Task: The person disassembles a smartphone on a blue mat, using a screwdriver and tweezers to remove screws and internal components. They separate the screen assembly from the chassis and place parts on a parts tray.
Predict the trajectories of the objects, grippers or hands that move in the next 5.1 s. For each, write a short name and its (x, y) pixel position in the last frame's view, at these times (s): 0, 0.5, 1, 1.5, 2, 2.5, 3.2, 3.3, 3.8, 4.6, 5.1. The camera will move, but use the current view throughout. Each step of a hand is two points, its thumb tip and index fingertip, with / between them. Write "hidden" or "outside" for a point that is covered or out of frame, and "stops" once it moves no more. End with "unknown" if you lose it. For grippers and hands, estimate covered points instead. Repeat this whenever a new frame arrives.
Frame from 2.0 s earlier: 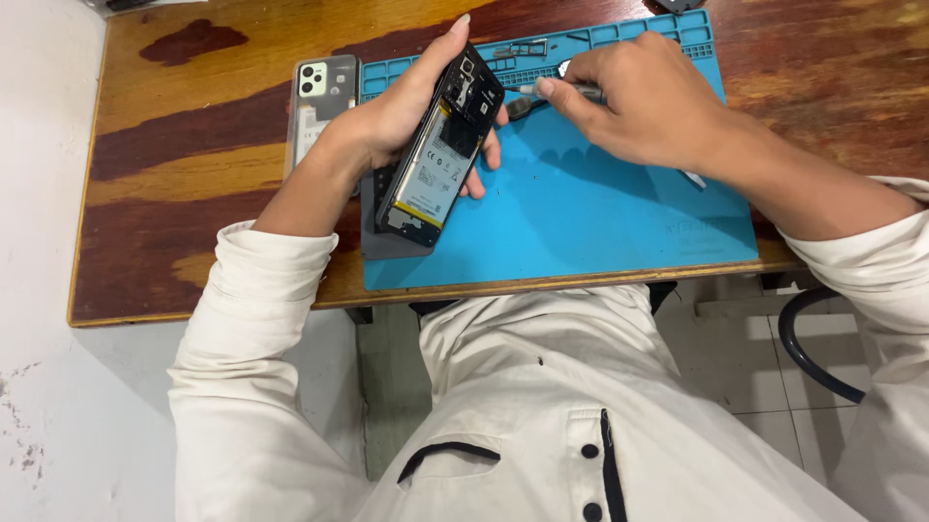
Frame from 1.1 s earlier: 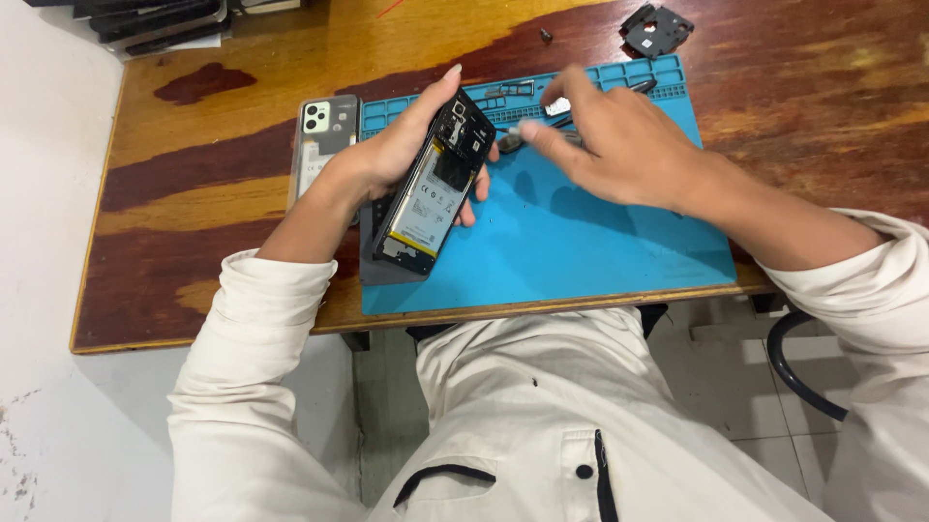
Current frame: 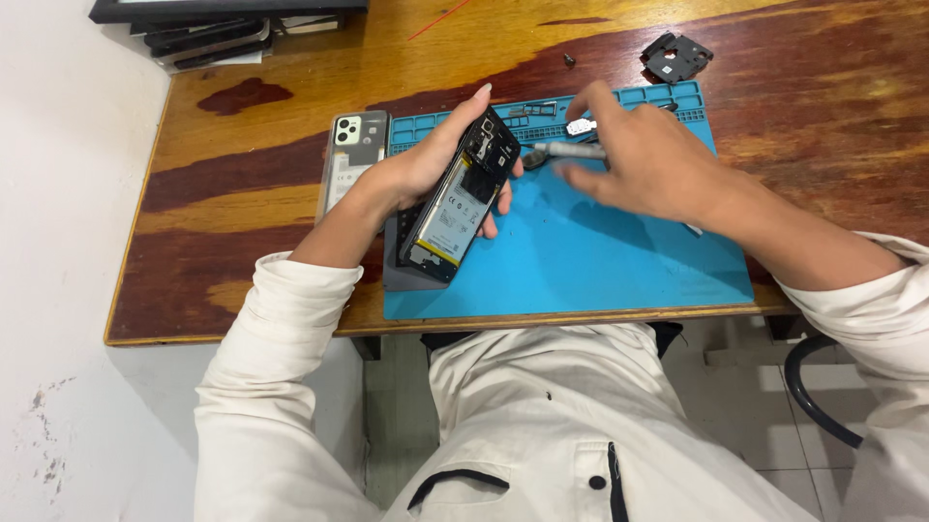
silver precision screwdriver: (578, 151) (583, 143) (597, 176) (572, 214) (584, 131) (583, 133) (581, 133) (583, 134) (577, 134) (581, 133) (591, 116)
left hand: (482, 85)/(515, 180) (486, 87)/(517, 180) (485, 88)/(518, 174) (487, 85)/(520, 175) (484, 81)/(517, 177) (492, 90)/(517, 178) (501, 94)/(518, 177) (498, 91)/(516, 178) (495, 93)/(514, 177) (491, 91)/(518, 177) (478, 79)/(543, 163)
right hand: (557, 174)/(578, 112) (564, 163)/(593, 114) (580, 182)/(574, 161) (577, 224)/(532, 196) (558, 132)/(560, 118) (557, 136)/(562, 120) (555, 165)/(588, 98) (559, 127)/(590, 78) (554, 170)/(594, 86) (600, 152)/(587, 138) (582, 123)/(600, 120)

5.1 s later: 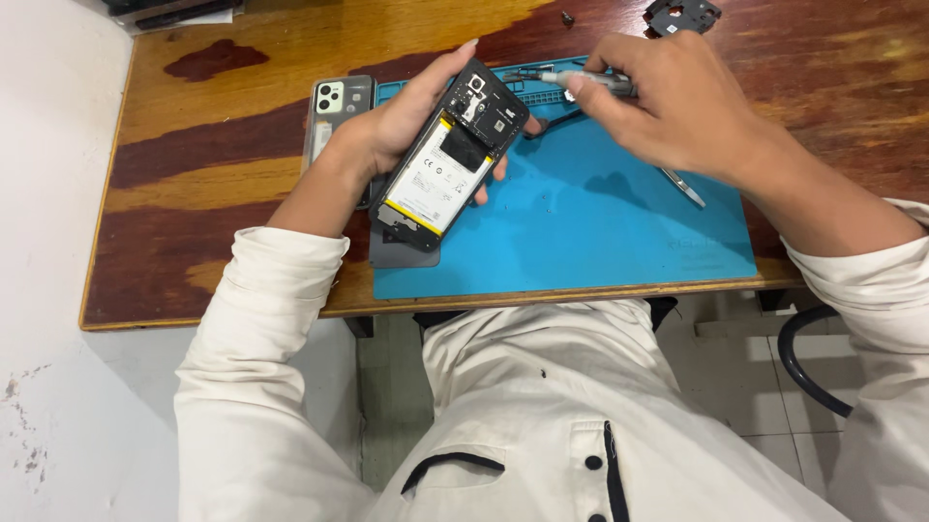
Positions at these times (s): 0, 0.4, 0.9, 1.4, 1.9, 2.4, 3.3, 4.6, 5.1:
opened black smartphone: (450, 155) (447, 155) (449, 157) (453, 157) (457, 160) (455, 101) (490, 98) (451, 86) (457, 91)
silver precision screwdriver: (589, 81) (602, 90) (605, 105) (606, 101) (610, 96) (613, 73) (549, 205) (553, 140) (541, 163)
left hand: (470, 40)/(539, 132) (468, 43)/(537, 128) (469, 44)/(534, 135) (477, 44)/(538, 136) (488, 49)/(538, 142) outside/(491, 58) (533, 78)/(485, 55) (434, 32)/(504, 47) (446, 92)/(522, 31)
right hand: (580, 89)/(599, 86) (582, 90)/(611, 90) (580, 113)/(608, 90) (583, 108)/(616, 97) (587, 101)/(632, 105) (589, 71)/(621, 74) (531, 237)/(515, 201) (540, 162)/(535, 139) (545, 182)/(533, 160)

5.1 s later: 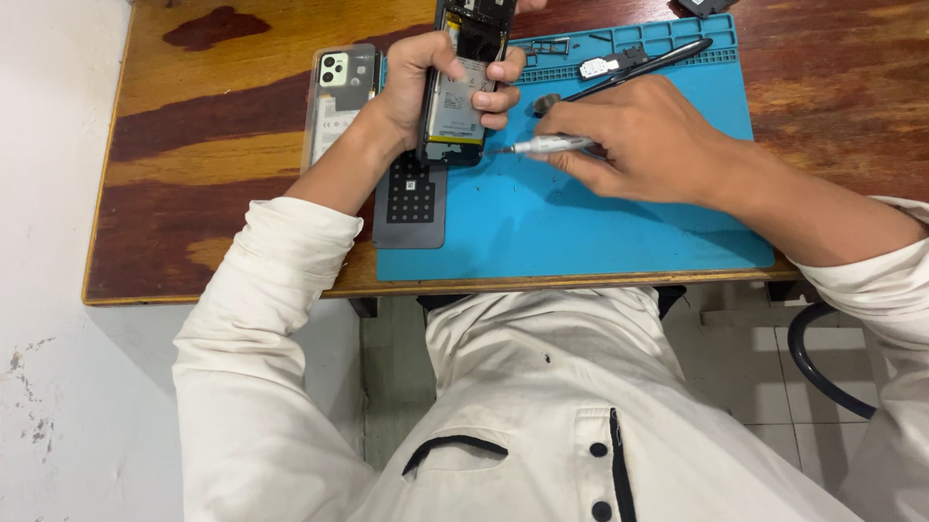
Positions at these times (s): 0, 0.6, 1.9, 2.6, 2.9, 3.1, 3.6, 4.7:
opened black smartphone: (466, 65) (483, 85) (487, 99) (493, 105) (457, 83) (413, 48) (386, 33) (481, 149)
silver precision screwdriver: (552, 144) (523, 204) (515, 217) (511, 213) (542, 160) (540, 170) (557, 149) (593, 40)
left hand: (455, 66)/(537, 2) (477, 73)/(501, 74) (479, 96)/(504, 91) (500, 116)/(513, 92) (461, 64)/(483, 47) outside/(429, 21) outside/(405, 27) (472, 186)/(513, 65)
right hand: (555, 164)/(543, 141) (527, 207)/(502, 180) (517, 230)/(503, 193) (521, 228)/(515, 194) (540, 183)/(533, 151) (550, 192)/(535, 160) (561, 166)/(554, 133) (539, 104)/(572, 59)

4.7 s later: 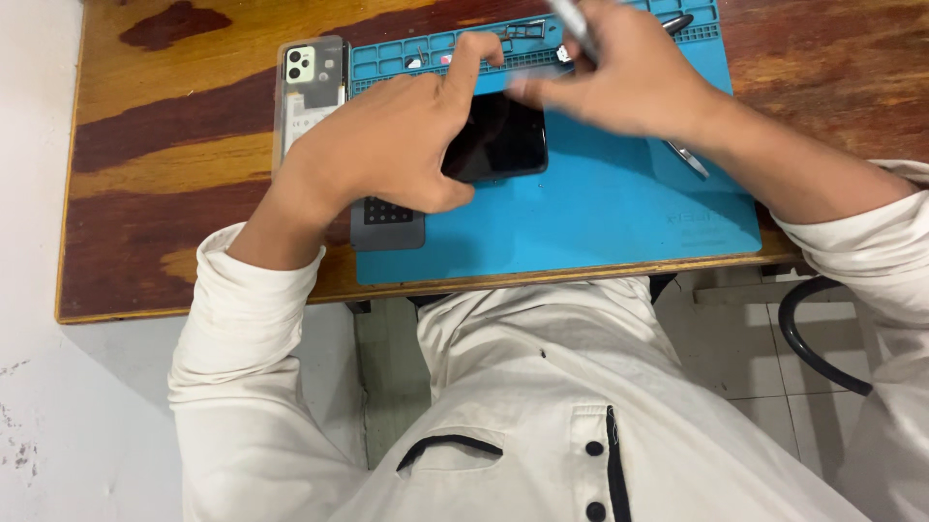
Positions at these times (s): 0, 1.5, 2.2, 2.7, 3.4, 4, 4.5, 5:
opened black smartphone: (462, 141) (417, 73) (435, 90) (427, 100) (420, 135) (386, 74) (392, 76) (388, 67)
silver precision screwdriver: (572, 20) (576, 15) (586, 50) (591, 43) (593, 25) (612, 23) (571, 69) (717, 47)
left hand: (454, 179)/(489, 52) (415, 106)/(433, 104) (446, 99)/(507, 55) (451, 126)/(477, 24) (418, 175)/(458, 81) (384, 121)/(428, 82) (340, 104)/(404, 102) (343, 82)/(399, 73)
right hand: (519, 90)/(551, 41) (554, 13)/(564, 37) (537, 68)/(576, 12) (573, 61)/(586, 33) (577, 41)/(600, 22) (570, 4)/(594, 36) (561, 87)/(588, 63) (670, 28)/(693, 37)

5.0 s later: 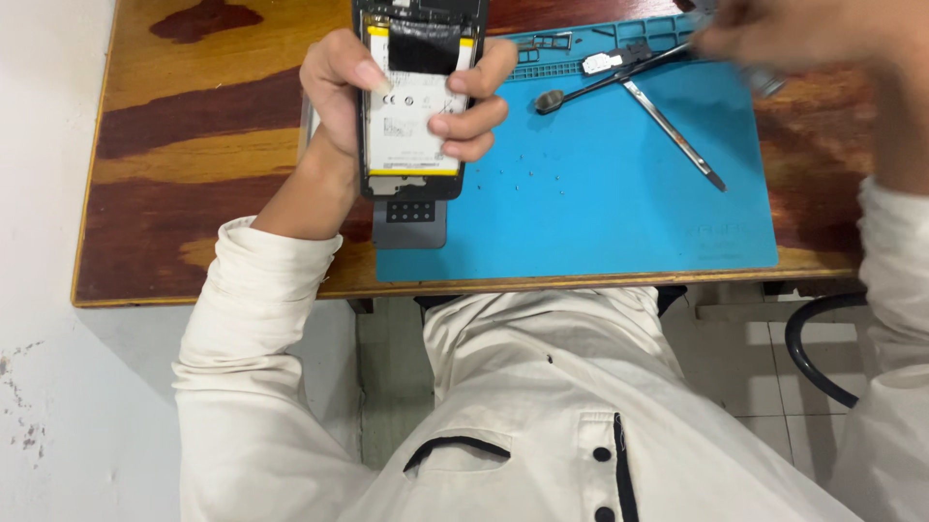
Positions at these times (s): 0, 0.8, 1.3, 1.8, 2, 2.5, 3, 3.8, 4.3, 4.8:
opened black smartphone: (418, 70) (394, 30) (390, 23) (403, 28) (410, 27) (415, 37) (414, 39) stops
silver precision screwdriver: (748, 65) (780, 88) stops
small black and silver speaker module: (615, 59) (615, 59) (614, 63) (582, 42) (519, 116) (497, 168) (564, 124) (548, 160) (564, 164) (558, 172)
left hand: (373, 82)/(429, 76) (373, 44)/outside (387, 16)/outside (408, 12)/outside (414, 10)/outside (421, 9)/(440, 27) (419, 0)/(434, 21) outside/(429, 16) (415, 2)/outside (415, 1)/outside
right hand: (689, 47)/(711, 56) (698, 85)/(767, 97) (606, 56)/(613, 30) (590, 69)/(612, 56) (545, 138)/(557, 121) (521, 195)/(524, 171) (595, 145)/(574, 110) (579, 174)/(552, 154) (602, 178)/(574, 159) (592, 191)/(568, 165)

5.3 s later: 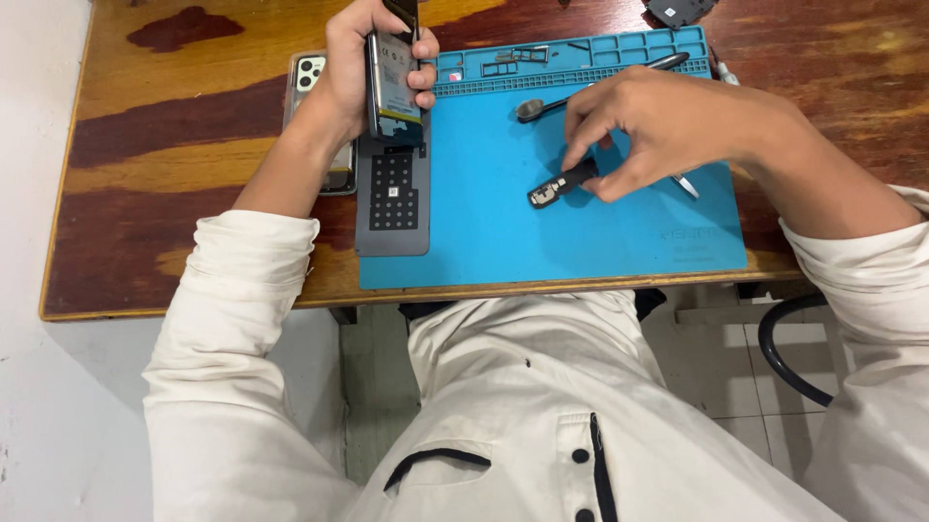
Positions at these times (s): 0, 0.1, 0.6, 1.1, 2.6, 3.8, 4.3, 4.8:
opened black smartphone: (395, 55) (395, 57) (395, 43) (392, 39) (448, 45) (480, 90) stops
small black and silver speaker module: (562, 184) (554, 188) (577, 50) (561, 63) (543, 64) stops
black cleaning brush: (581, 97) (581, 97) (581, 97) (581, 97) (584, 104) (567, 135) stops
flat metal pry tool: (684, 184) (684, 184) (684, 184) (684, 184) (684, 184) (567, 76) stops
left hand: (401, 8)/(411, 29) outside/(433, 26) (408, 6)/outside (368, 33)/outside (468, 18)/(466, 27) (489, 47)/outside (497, 56)/(492, 13) (495, 56)/(495, 21)
right hand: (598, 195)/(564, 169) (584, 202)/(553, 179) (559, 26)/(559, 13) (550, 50)/(556, 30) (605, 134)/(577, 92) (551, 77)/(542, 64) (557, 80)/(554, 70) (561, 73)/(564, 81)

